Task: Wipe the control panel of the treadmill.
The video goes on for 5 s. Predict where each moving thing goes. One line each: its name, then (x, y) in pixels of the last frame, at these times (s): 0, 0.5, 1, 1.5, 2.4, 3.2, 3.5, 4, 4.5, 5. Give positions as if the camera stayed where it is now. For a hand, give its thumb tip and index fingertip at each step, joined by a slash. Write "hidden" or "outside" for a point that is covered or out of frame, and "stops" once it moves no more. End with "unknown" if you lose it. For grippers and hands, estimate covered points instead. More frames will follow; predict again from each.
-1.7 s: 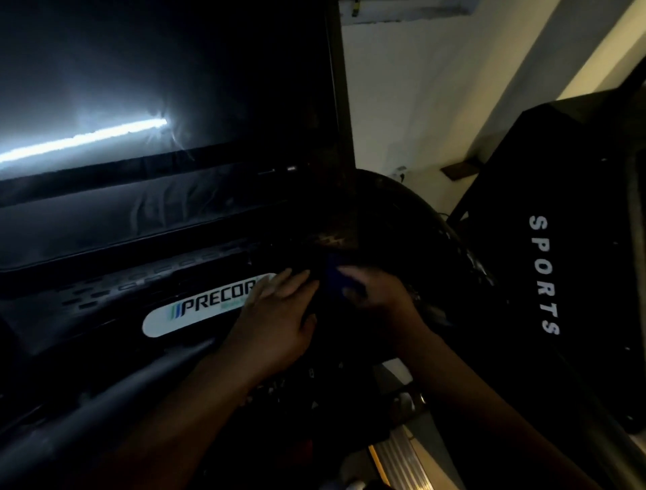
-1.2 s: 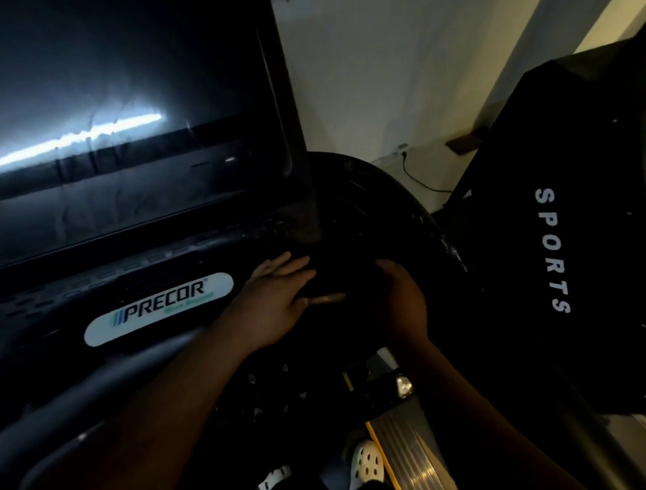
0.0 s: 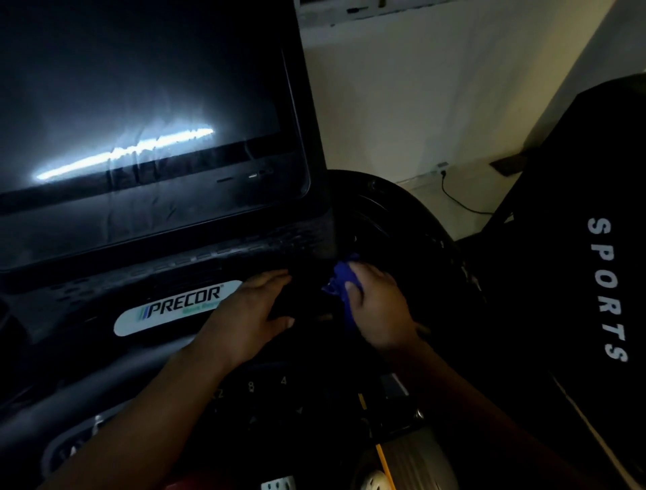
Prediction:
blue cleaning cloth: (343, 283) (307, 241) (383, 288) (398, 306) (285, 306) (51, 395) (25, 416) outside outside (148, 337)
left hand: (293, 317)/(292, 268) (294, 318)/(293, 270) (298, 318)/(295, 272) (293, 321)/(292, 275) (194, 436)/(189, 369) outside/(19, 465) outside/(1, 448) outside outside outside/(26, 425)
right hand: (352, 282)/(349, 263) (314, 257)/(305, 237) (379, 299)/(381, 287) (394, 320)/(398, 298) (288, 309)/(284, 284) (86, 384)/(57, 402) (57, 391)/(27, 420) outside (11, 433)/outside (187, 326)/(147, 345)

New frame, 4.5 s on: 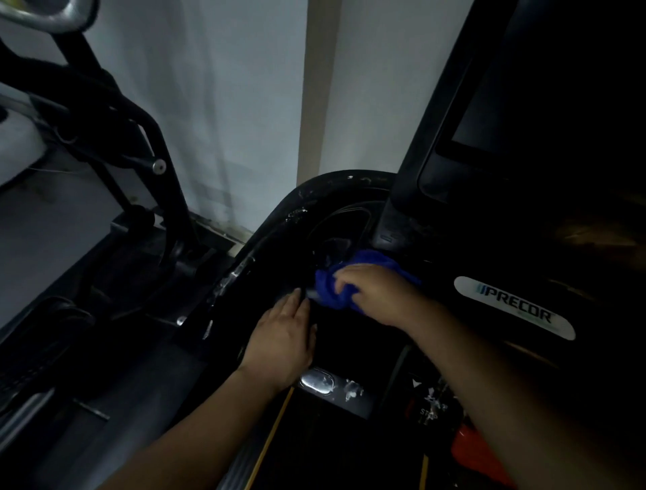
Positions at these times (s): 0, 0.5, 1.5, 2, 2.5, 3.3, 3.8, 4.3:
blue cleaning cloth: (341, 280) (492, 312) (425, 422) (446, 346) (408, 382) (431, 366) (467, 371) (458, 370)
left hand: (318, 323)/(308, 296) (371, 341)/(378, 306) (404, 364)/(419, 326) (387, 396)/(400, 339) (368, 409)/(391, 349) (371, 412)/(388, 352) (390, 395)/(409, 332) (387, 394)/(408, 331)
right hand: (359, 301)/(341, 298) (523, 327)/(506, 321) (413, 467)/(394, 442) (464, 374)/(456, 342) (403, 410)/(403, 394) (433, 377)/(438, 357) (467, 386)/(479, 352) (459, 387)/(462, 350)

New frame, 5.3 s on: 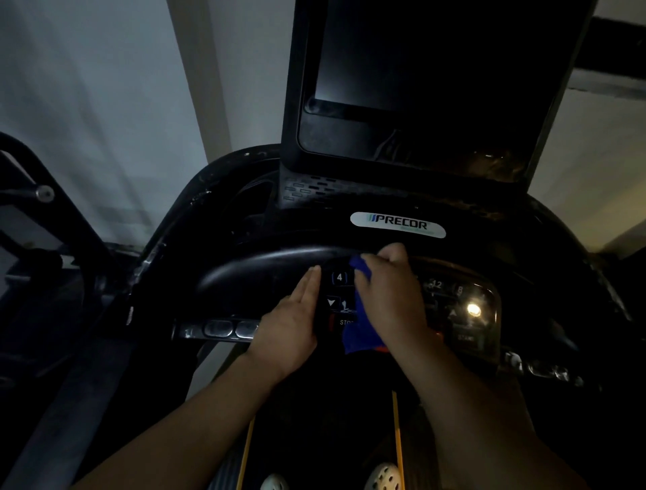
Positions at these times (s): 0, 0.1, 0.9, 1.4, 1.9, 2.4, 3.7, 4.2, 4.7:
blue cleaning cloth: (359, 308) (336, 279) (314, 300) (302, 354) (340, 344) (361, 334) (413, 341) (398, 325) (432, 336)
left hand: (305, 325)/(315, 262) (303, 324)/(313, 264) (296, 341)/(292, 317) (295, 346)/(291, 315) (296, 358)/(302, 309) (316, 352)/(321, 294) (337, 351)/(342, 285) (367, 358)/(379, 303) (364, 364)/(377, 307)
right hand: (357, 269)/(365, 259) (330, 279)/(336, 267) (323, 310)/(315, 299) (310, 370)/(309, 364) (340, 333)/(340, 314) (362, 326)/(357, 313) (414, 323)/(409, 306) (402, 329)/(396, 321) (431, 312)/(427, 299)

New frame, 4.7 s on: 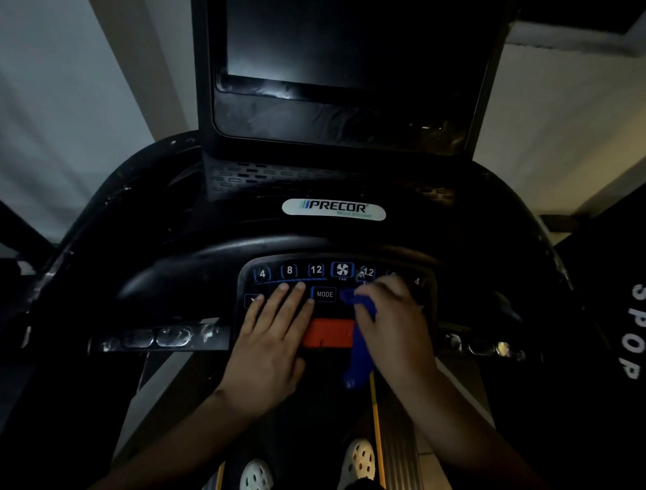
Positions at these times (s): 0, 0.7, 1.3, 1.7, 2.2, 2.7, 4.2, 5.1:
blue cleaning cloth: (358, 328) (368, 316) (372, 326) (380, 320) (376, 301) (384, 302) (411, 319) (422, 350)
left hand: (295, 362)/(307, 301) (301, 362)/(307, 299) (334, 315)/(329, 271) (335, 315)/(330, 269) (334, 315)/(329, 269) (354, 320)/(352, 275) (364, 332)/(368, 290) (364, 332)/(366, 291)
right hand: (357, 303)/(355, 290) (365, 268)/(369, 266) (363, 288)/(362, 283) (376, 287)/(372, 273) (377, 310)/(373, 283) (388, 310)/(385, 288) (410, 322)/(409, 304) (423, 345)/(421, 336)

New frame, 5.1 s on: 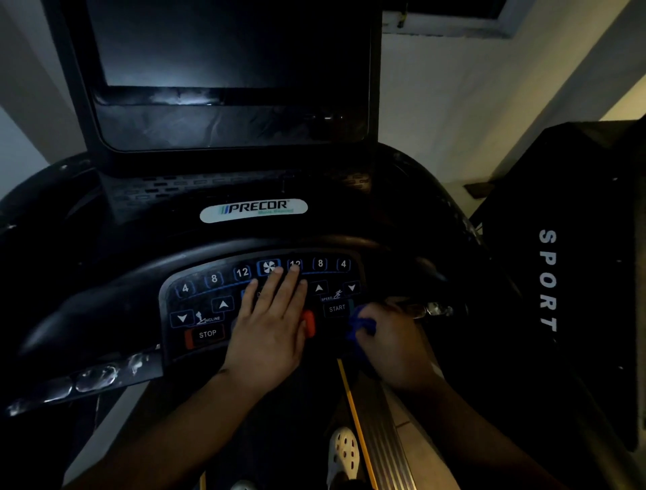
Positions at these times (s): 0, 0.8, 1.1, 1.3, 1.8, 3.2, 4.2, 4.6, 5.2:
blue cleaning cloth: (359, 326) (366, 311) (357, 299) (353, 308) (347, 283) (332, 302) (355, 304) (368, 307) (396, 313)
left hand: (302, 322)/(299, 283) (303, 322)/(299, 282) (303, 323)/(299, 284) (302, 323)/(298, 284) (302, 323)/(298, 284) (302, 323)/(299, 283) (319, 354)/(323, 312) (336, 350)/(339, 311) (353, 360)/(369, 315)
right hand: (360, 321)/(357, 314) (369, 295)/(366, 287) (364, 276)/(359, 270) (355, 287)/(348, 284) (352, 255)/(349, 249) (334, 298)/(329, 274) (362, 313)/(359, 289) (374, 319)/(372, 300) (403, 317)/(403, 310)

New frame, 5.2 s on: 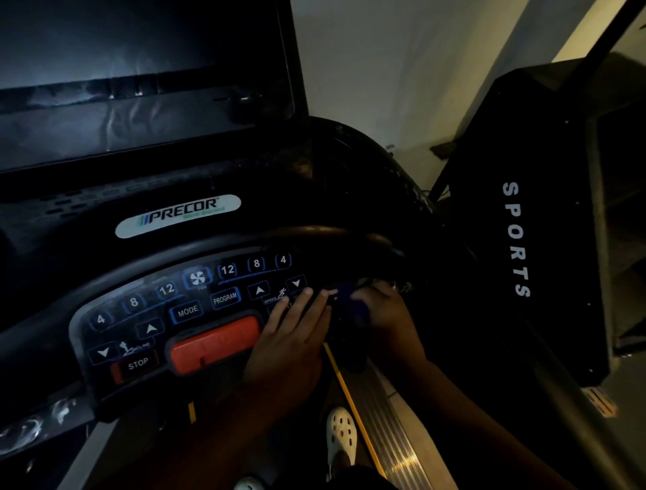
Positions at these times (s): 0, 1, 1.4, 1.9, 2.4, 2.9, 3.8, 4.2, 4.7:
blue cleaning cloth: (350, 301) (388, 316) (362, 287) (382, 292) (344, 290) (410, 258) (396, 165) (396, 155) (355, 129)
left hand: (311, 358)/(322, 308) (308, 360)/(323, 311) (305, 361)/(322, 309) (312, 352)/(321, 312) (336, 298)/(325, 270) (372, 250)/(380, 212) (384, 206)/(391, 168) (371, 199)/(382, 166) (346, 172)/(349, 145)
right hand: (357, 305)/(357, 296) (405, 307)/(405, 281) (364, 313)/(358, 296) (379, 303)/(379, 277) (353, 322)/(340, 301) (396, 260)/(396, 247) (384, 199)/(389, 174) (387, 186)/(388, 158) (353, 143)/(352, 126)

